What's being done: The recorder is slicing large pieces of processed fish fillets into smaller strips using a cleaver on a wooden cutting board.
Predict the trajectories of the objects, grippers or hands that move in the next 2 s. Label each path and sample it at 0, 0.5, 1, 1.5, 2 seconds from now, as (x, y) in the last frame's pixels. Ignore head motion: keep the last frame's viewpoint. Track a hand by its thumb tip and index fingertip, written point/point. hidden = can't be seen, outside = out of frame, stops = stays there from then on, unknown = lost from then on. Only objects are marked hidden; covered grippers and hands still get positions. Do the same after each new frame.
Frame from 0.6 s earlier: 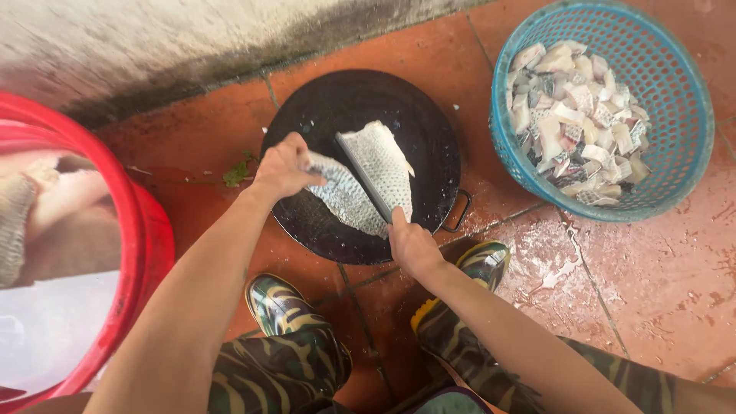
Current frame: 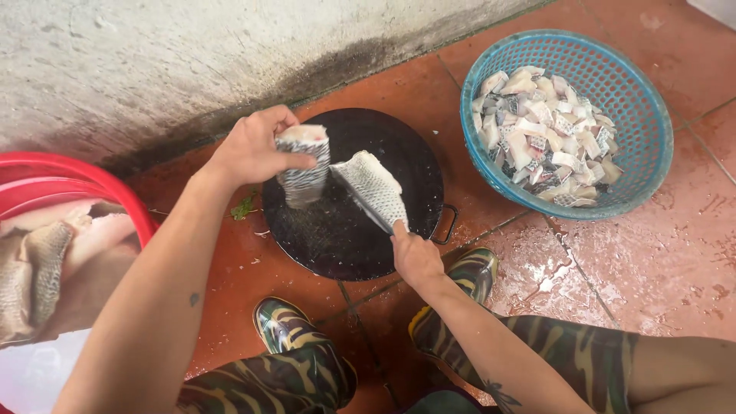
steel cleaver: (366, 204) (397, 187) stops
dark-scaled grey fish fillet: (304, 163) (321, 185) (322, 211) (336, 182) (348, 211)
pale white fish fillet: (376, 187) (409, 170) stops
left hand: (311, 167)/(295, 133) (320, 165)/(308, 159) (330, 185)/(325, 182) (340, 200)/(308, 182) (357, 190)/(350, 188)
right hand: (393, 238)/(400, 233) (419, 226)/(428, 220) (416, 230)/(426, 222) (416, 230)/(426, 224) (410, 234)/(420, 226)

